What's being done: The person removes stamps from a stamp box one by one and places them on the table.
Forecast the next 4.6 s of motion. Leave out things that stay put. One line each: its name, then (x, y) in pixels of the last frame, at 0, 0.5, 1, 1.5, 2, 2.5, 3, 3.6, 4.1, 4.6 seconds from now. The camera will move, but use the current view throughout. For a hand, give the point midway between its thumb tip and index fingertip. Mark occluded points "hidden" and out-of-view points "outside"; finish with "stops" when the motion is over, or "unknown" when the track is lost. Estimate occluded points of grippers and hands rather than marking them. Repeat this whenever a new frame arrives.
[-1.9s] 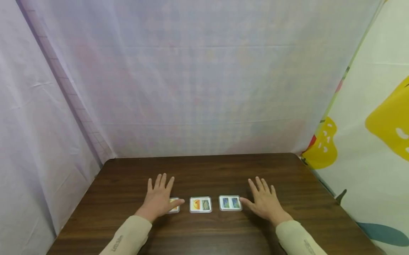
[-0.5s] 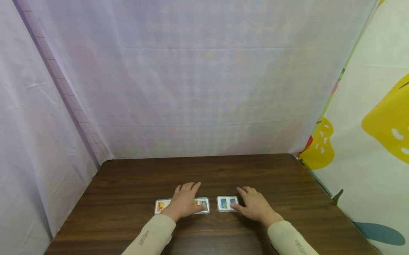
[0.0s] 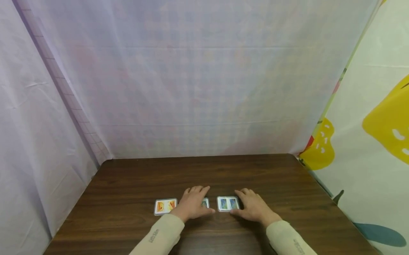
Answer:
left hand: (217, 196) (224, 200) stops

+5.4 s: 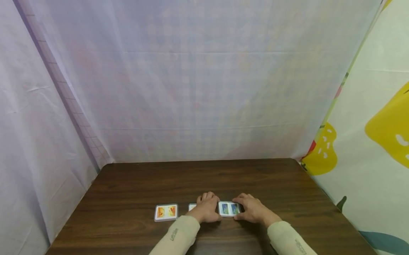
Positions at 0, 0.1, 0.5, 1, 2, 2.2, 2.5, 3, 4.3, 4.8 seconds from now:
clear plastic box lid: (230, 208) (230, 208) (230, 208) (231, 208) (251, 205) (255, 207) (262, 207) (266, 207) (271, 206) (271, 206)
right hand: (239, 207) (239, 208) (239, 207) (239, 207) (259, 204) (264, 205) (270, 206) (275, 205) (266, 197) (254, 193)

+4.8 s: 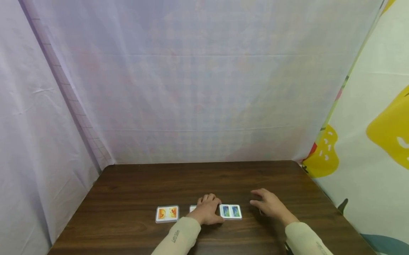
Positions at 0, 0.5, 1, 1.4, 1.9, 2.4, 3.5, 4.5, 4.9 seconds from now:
right hand: (255, 195) (247, 195) (244, 199) (242, 200) (242, 203) (241, 203) (245, 202) (251, 202) (251, 206)

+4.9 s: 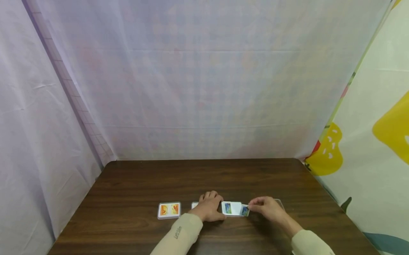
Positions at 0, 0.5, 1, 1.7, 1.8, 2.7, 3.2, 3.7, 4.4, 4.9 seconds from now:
blue-green landscape stamp: (245, 210) (243, 219) (242, 227) stops
right hand: (254, 204) (252, 212) (249, 218) (246, 213) (245, 211) (243, 202) (240, 197) (240, 196) (237, 198) (237, 199)

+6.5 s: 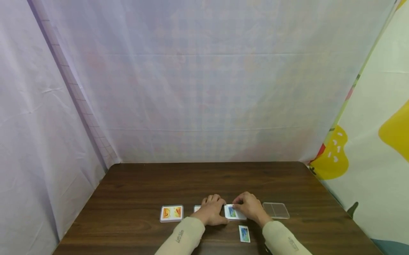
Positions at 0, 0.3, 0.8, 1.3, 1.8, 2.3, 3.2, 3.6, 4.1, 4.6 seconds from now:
blue-green landscape stamp: (233, 212) (233, 211) (233, 209) (235, 205) (239, 205) (245, 210) (256, 226) (258, 233) stops
right hand: (239, 203) (239, 203) (240, 201) (243, 199) (247, 199) (253, 204) (264, 219) (265, 224) (262, 222) (262, 219)

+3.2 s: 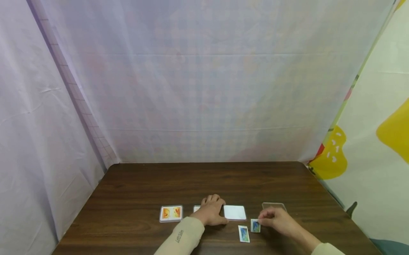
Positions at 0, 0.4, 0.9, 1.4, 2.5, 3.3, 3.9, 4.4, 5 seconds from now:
right hand: (263, 218) (264, 224) (262, 221) (262, 219) (271, 207) (280, 206) (281, 208) (281, 208) (277, 206)

